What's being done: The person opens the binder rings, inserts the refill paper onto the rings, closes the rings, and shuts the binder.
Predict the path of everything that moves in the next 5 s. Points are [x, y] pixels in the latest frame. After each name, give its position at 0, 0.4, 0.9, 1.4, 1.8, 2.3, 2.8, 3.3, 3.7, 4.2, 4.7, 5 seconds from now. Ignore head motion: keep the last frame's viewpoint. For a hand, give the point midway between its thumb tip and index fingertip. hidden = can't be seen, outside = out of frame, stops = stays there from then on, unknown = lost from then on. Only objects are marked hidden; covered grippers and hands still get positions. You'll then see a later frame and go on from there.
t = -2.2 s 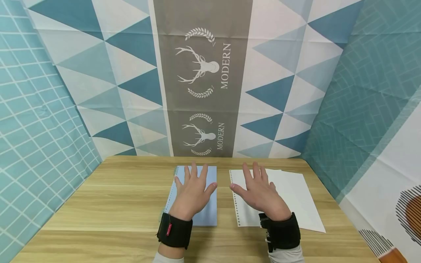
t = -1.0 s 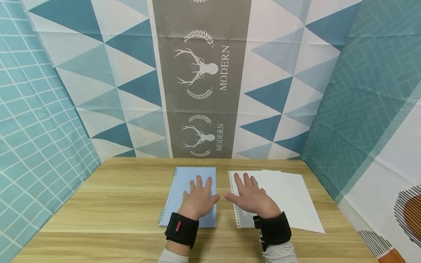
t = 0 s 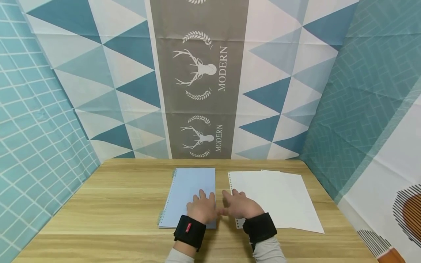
left hand: [214, 206] [212, 210] [211, 211] [212, 209] [213, 208] [213, 205] [215, 204] [214, 204] [213, 206] [210, 196] [198, 185] [194, 181]
right hand: [217, 204] [217, 207] [216, 213] [213, 213] [212, 213] [211, 211] [211, 215] stops

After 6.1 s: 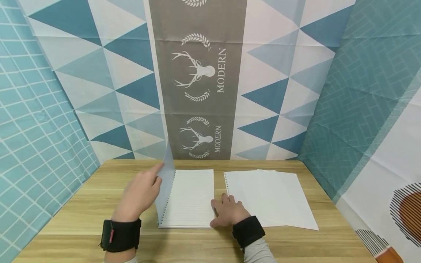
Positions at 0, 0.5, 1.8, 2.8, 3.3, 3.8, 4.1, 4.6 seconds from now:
blue ring binder notebook: [184, 194] [177, 193] [169, 194] [167, 197] [168, 197] [169, 197] [171, 197] [193, 197]
stack of white punched refill paper: [270, 198] [270, 198] [270, 198] [270, 198] [270, 198] [270, 198] [271, 197] [283, 193]
left hand: [156, 170] [139, 173] [116, 189] [129, 206] [154, 205] [157, 203] [170, 205] [190, 206]
right hand: [208, 217] [208, 217] [208, 217] [207, 217] [208, 216] [219, 206] [231, 207] [244, 201]

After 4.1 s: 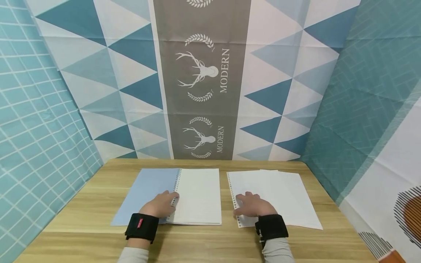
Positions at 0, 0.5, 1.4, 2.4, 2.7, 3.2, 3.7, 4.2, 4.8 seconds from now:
blue ring binder notebook: [174, 197] [195, 197] [203, 200] [198, 199] stops
stack of white punched refill paper: [274, 198] [286, 194] stops
left hand: [172, 204] [192, 206] [201, 210] [193, 219] stops
right hand: [233, 208] [246, 202] [203, 215] [197, 224] stops

